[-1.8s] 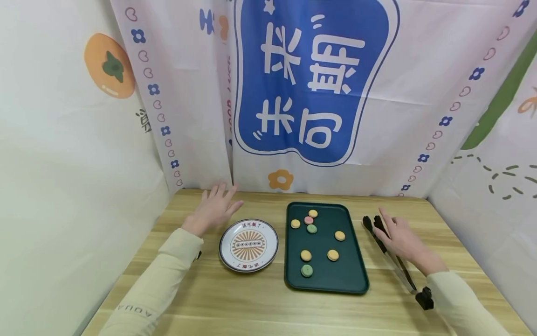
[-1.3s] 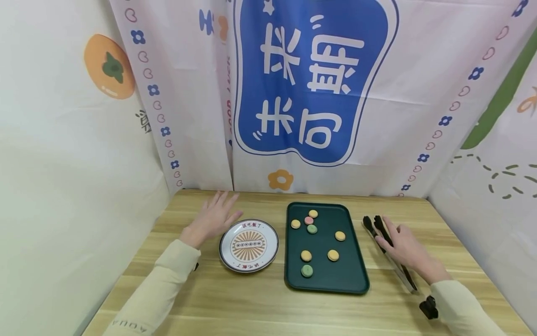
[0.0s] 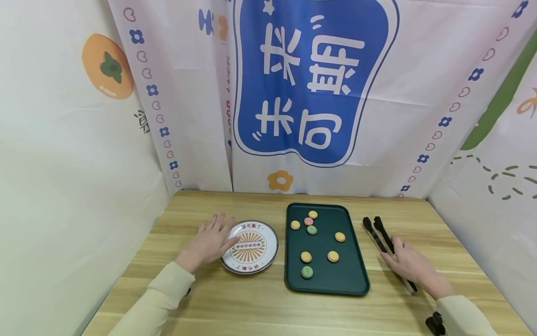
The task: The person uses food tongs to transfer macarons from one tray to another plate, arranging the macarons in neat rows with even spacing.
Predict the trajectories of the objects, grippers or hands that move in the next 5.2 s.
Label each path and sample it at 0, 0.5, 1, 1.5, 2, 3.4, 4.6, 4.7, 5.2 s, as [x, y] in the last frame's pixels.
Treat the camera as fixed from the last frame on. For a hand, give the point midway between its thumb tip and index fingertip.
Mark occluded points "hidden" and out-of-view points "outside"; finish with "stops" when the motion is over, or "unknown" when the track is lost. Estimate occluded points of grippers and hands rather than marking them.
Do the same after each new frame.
black and steel food tongs: [390, 252] [390, 252] [390, 252] [391, 251] [392, 247] [377, 249] [371, 249] stops
left hand: [229, 227] [226, 235] [224, 246] stops
right hand: [379, 245] [381, 248] [382, 249] [386, 250] [388, 252] [373, 253] [368, 253] stops

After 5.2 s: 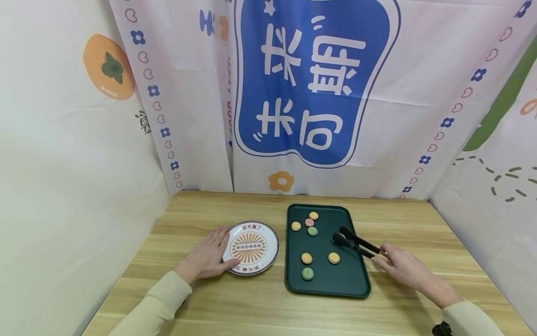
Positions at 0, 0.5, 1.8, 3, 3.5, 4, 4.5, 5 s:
black and steel food tongs: [371, 251] [370, 251] [354, 244] [317, 232] [305, 234] [296, 233] [290, 236] [285, 238]
right hand: [368, 256] [369, 258] [350, 249] [314, 239] [303, 239] [294, 238] [287, 240] [281, 242]

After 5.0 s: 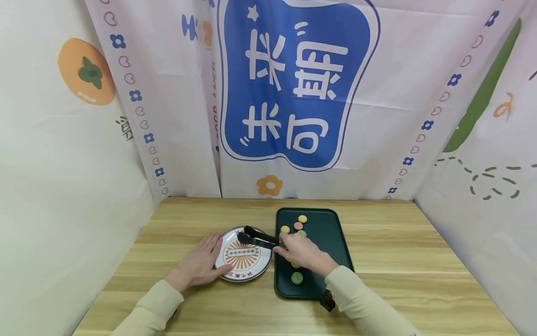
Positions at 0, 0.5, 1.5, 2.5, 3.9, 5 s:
black and steel food tongs: [274, 243] [272, 243] [279, 241] [299, 246] [329, 252] [348, 263]
right hand: [270, 247] [269, 247] [277, 246] [299, 253] [327, 257] [348, 270]

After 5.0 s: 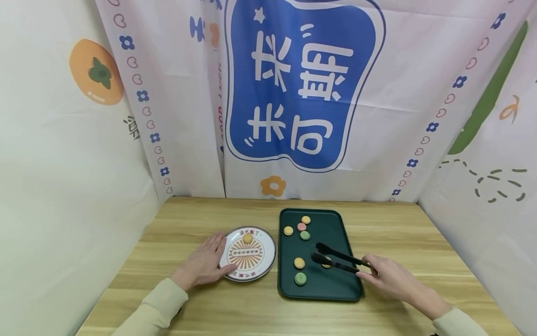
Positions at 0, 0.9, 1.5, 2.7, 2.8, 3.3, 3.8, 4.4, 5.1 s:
black and steel food tongs: [352, 264] [358, 267] [358, 268] [342, 263] [340, 263] [332, 260] [319, 256] [306, 251] [295, 245]
yellow macaron: [326, 264] [326, 264] [322, 258] [306, 253] [304, 252] [296, 249] [284, 247] hidden hidden
right hand: [352, 271] [357, 273] [356, 276] [339, 267] [337, 267] [328, 265] [316, 260] [304, 256] [294, 251]

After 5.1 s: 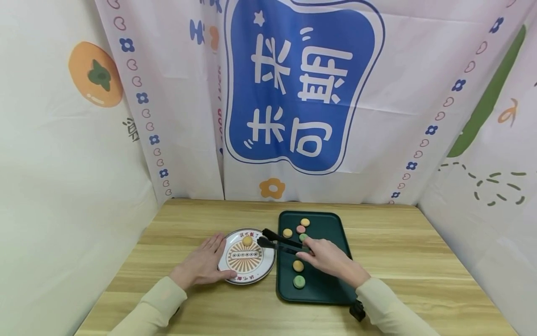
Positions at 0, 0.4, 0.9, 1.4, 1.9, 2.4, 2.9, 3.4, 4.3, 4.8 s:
black and steel food tongs: [294, 247] [289, 246] [287, 247] [284, 245] [287, 245] [292, 244] [296, 244] [307, 250] [325, 264] [330, 269]
right hand: [294, 254] [288, 252] [285, 253] [283, 251] [285, 250] [291, 251] [296, 251] [305, 255] [322, 267] [327, 271]

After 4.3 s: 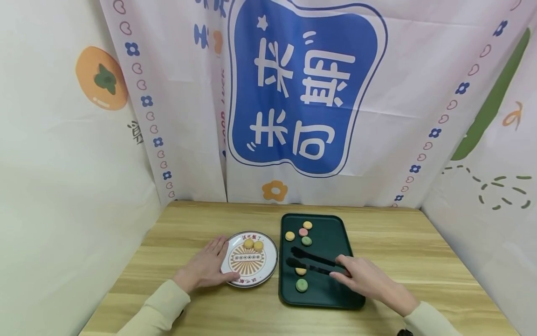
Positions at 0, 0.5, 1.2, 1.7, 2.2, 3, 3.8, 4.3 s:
black and steel food tongs: [327, 267] [333, 272] [334, 275] [333, 275] [332, 271] [323, 265] [301, 255] [288, 251]
yellow macaron: [300, 270] [300, 270] [300, 270] [299, 268] [298, 263] [289, 258] [269, 249] hidden
right hand: [324, 270] [330, 274] [331, 279] [331, 280] [329, 276] [319, 270] [299, 260] [286, 256]

